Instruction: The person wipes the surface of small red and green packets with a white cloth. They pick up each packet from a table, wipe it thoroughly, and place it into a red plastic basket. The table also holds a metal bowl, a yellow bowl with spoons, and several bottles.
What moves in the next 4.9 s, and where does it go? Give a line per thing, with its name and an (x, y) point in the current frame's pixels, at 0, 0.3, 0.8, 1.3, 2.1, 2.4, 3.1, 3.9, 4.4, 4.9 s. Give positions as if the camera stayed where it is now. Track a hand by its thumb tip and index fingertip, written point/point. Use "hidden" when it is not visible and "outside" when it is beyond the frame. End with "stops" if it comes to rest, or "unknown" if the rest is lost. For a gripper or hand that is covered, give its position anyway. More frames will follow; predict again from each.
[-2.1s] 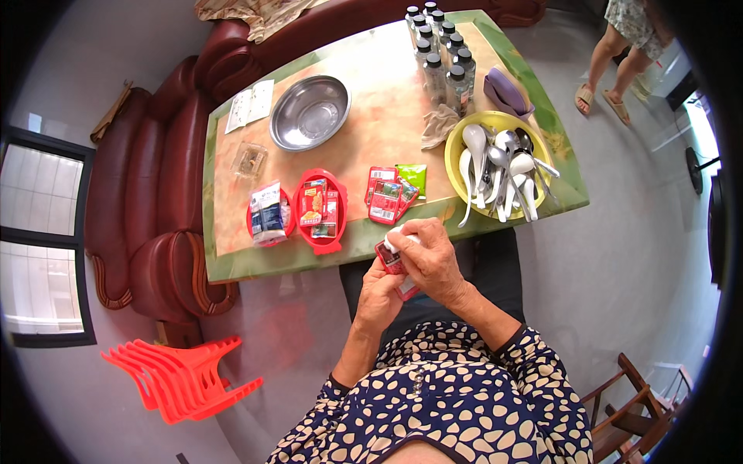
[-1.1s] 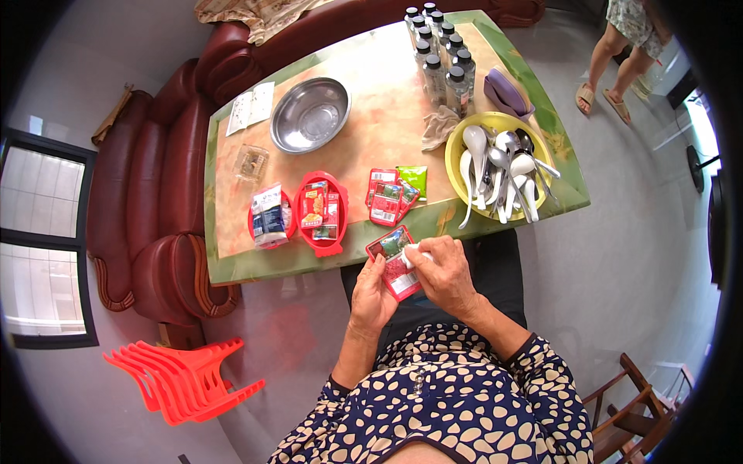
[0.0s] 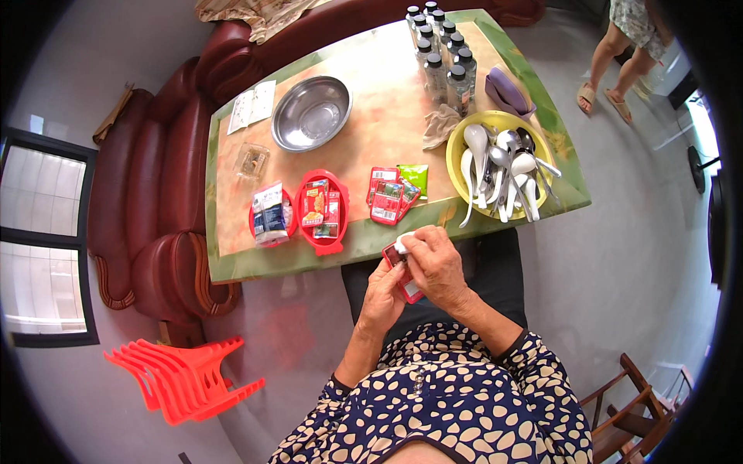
white cloth: (403, 244) (405, 240) (388, 255) (411, 241) (420, 304) (424, 295) (434, 287) (408, 223) (395, 246) (400, 262)
small red packet: (402, 271) (402, 271) (392, 255) (396, 260) (330, 236) (326, 217) stops
small red packet: (387, 201) (387, 201) (387, 201) (387, 201) (387, 201) (387, 201) (385, 200) (403, 241) (410, 238) (402, 245)
left hand: (397, 260)/(407, 243) (398, 263)/(405, 243) (374, 255)/(393, 237) (376, 253)/(391, 237) (325, 233)/(312, 223) (318, 212)/(307, 204) (394, 208)/(371, 192) (413, 258)/(414, 231) (413, 271)/(414, 234) (385, 243)/(406, 223)
right hand: (411, 255)/(406, 241) (412, 253)/(408, 239) (399, 268)/(390, 256) (418, 252)/(414, 241) (422, 303)/(415, 298) (428, 295)/(422, 291) (439, 290)/(433, 283) (414, 237)/(408, 218) (409, 261)/(397, 244) (412, 271)/(405, 251)

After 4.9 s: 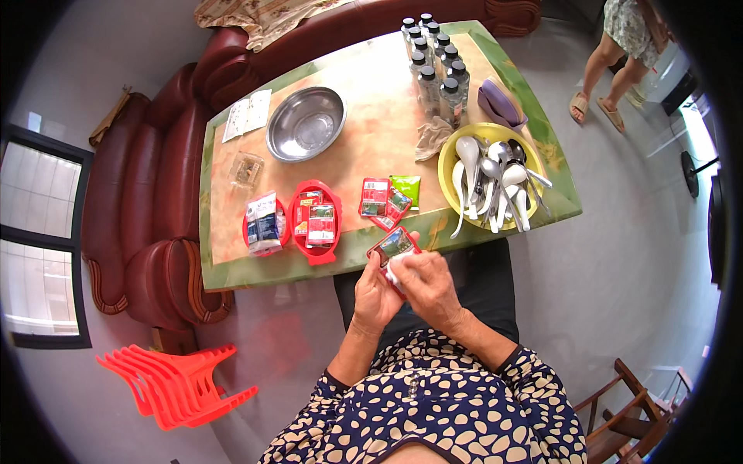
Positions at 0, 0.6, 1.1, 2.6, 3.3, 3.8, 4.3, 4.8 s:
white cloth: (394, 271) (375, 251) (384, 250) (378, 256) (418, 257) (384, 275) (374, 254) (382, 249)
small red packet: (396, 255) (391, 245) (388, 254) (387, 248) (398, 264) (389, 263) (390, 268) (383, 272)
left hand: (379, 254)/(400, 234) (360, 249)/(397, 235) (362, 247)/(396, 229) (354, 250)/(391, 227) (375, 253)/(384, 239) (346, 256)/(377, 229) (350, 255)/(392, 230) (367, 252)/(387, 229)
right hand: (406, 281)/(399, 261) (383, 272)/(374, 255) (391, 268)/(387, 245) (383, 281)/(372, 264) (409, 259)/(401, 254) (390, 291)/(385, 269) (380, 274)/(372, 253) (392, 272)/(386, 246)

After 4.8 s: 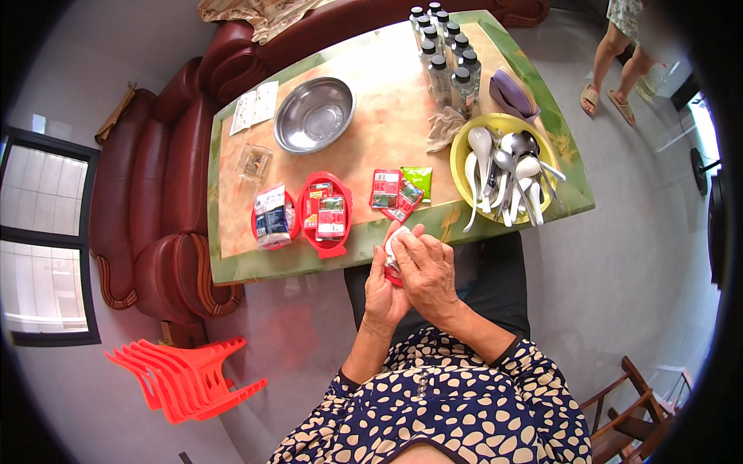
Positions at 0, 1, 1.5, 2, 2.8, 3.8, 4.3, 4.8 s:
white cloth: (394, 242) (413, 243) (437, 239) (388, 262) (410, 267) (431, 256) (434, 238) (430, 238)
small red packet: (395, 267) (394, 260) (397, 259) (403, 252) (399, 266) (411, 270) (405, 273) (405, 269)
left hand: (378, 246)/(399, 222) (376, 248)/(386, 233) (378, 243)/(391, 228) (360, 249)/(413, 234) (389, 251)/(409, 236) (408, 255)/(411, 242) (405, 257)/(405, 245) (403, 253)/(398, 242)
right hand: (403, 266)/(398, 240) (411, 261)/(411, 237) (442, 256)/(440, 236) (399, 286)/(389, 267) (420, 290)/(411, 269) (426, 249)/(423, 238) (435, 227)/(423, 228) (429, 223)/(416, 229)

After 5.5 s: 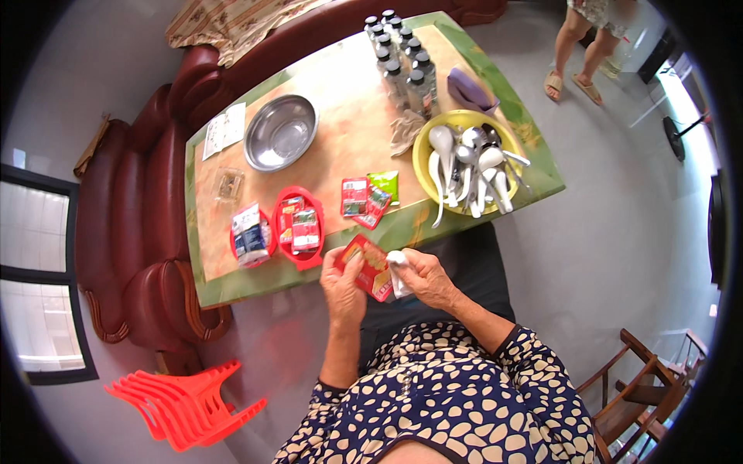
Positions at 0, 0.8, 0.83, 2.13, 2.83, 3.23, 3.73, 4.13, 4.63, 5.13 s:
white cloth: (398, 271) (392, 287) (394, 284) (391, 266) (385, 282) (387, 271) (410, 259) (432, 275) (437, 277) (452, 284)
small red packet: (368, 268) (381, 308) (383, 304) (384, 285) (364, 252) (368, 261) (377, 272) (302, 236) stops
left hand: (358, 255)/(351, 247) (380, 299)/(379, 294) (381, 296)/(380, 292) (388, 278)/(386, 271) (357, 255)/(356, 252) (365, 262)/(362, 258) (370, 267)/(369, 263) (302, 236)/(301, 236) (298, 231)/(288, 225) (344, 214)/(329, 201)
right hand: (394, 269)/(390, 270) (392, 285)/(391, 282) (393, 281)/(390, 279) (389, 262)/(387, 254) (386, 263)/(387, 263) (392, 251)/(388, 252) (409, 243)/(406, 250) (431, 264)/(431, 270) (436, 266)/(435, 273) (452, 273)/(452, 280)

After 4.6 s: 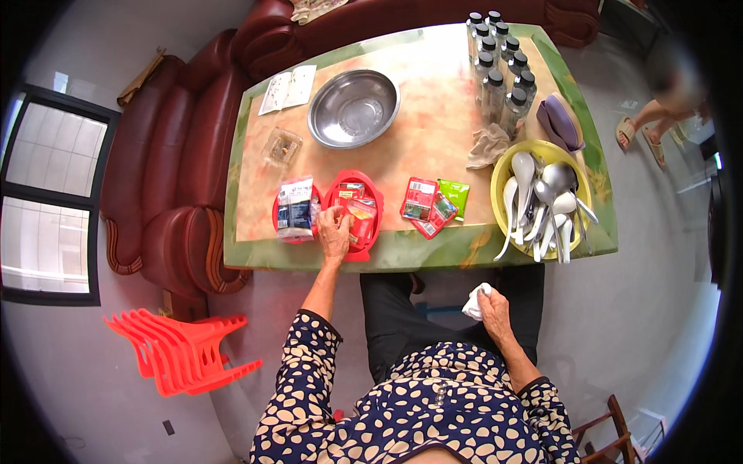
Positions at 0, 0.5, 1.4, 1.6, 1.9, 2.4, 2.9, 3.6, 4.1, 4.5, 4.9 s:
white cloth: (476, 302) (487, 312) (476, 309) (468, 271) (468, 255) (457, 252) (457, 247) (456, 242) (459, 247) (461, 275) (469, 267)
small red packet: (419, 198) (419, 198) (414, 202) (436, 247) (445, 261) (444, 274) (440, 271) (440, 280) (440, 281) (440, 269) (443, 273)
left hand: (349, 216)/(340, 208) (402, 213)/(390, 195) (418, 211)/(414, 202) (438, 244)/(435, 229) (450, 275)/(449, 247) (454, 294)/(455, 254) (450, 293)/(450, 251) (443, 304)/(448, 253) (404, 269)/(445, 251) (409, 260)/(444, 241) (416, 262)/(447, 244)
right hand: (479, 291)/(475, 298) (491, 302)/(487, 307) (479, 300)/(477, 297) (473, 272)/(472, 255) (468, 261)/(474, 241) (459, 266)/(457, 250) (455, 266)/(458, 249) (450, 267)/(449, 245) (455, 270)/(456, 249) (457, 297)/(459, 277) (469, 283)/(473, 265)

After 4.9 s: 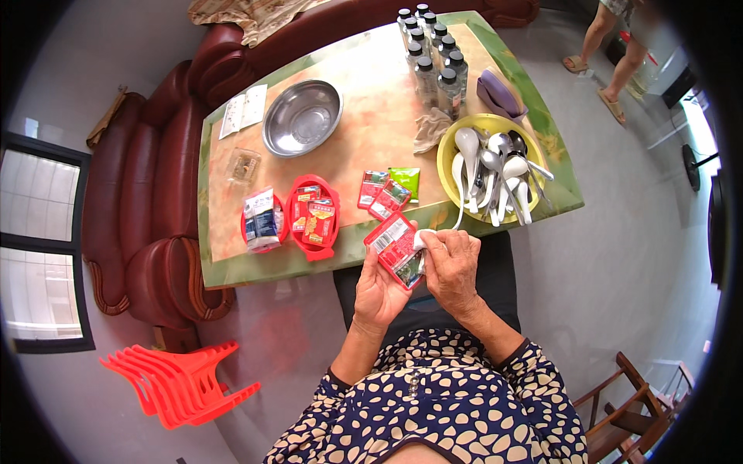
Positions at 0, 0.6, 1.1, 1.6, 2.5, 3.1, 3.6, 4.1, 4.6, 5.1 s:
white cloth: (423, 240) (388, 254) (434, 244) (420, 245) (368, 264) (387, 267) (394, 232) (393, 285) (406, 254) (414, 262)
small red packet: (397, 249) (395, 243) (400, 256) (401, 242) (390, 243) (389, 257) (393, 271) (385, 252) (387, 258) (392, 262)
left hand: (369, 243)/(398, 222) (359, 245)/(401, 227) (382, 251)/(398, 236) (384, 256)/(376, 239) (399, 276)/(397, 246) (378, 267)/(399, 239) (370, 255)/(402, 238) (366, 250)/(383, 227) (372, 253)/(392, 233) (377, 256)/(397, 238)
right hand: (426, 256)/(424, 237) (397, 267)/(391, 250) (430, 244)/(424, 236) (413, 256)/(414, 244) (382, 275)/(374, 267) (399, 278)/(390, 261) (401, 256)/(394, 236) (402, 300)/(396, 280) (414, 268)/(408, 249) (422, 271)/(416, 257)

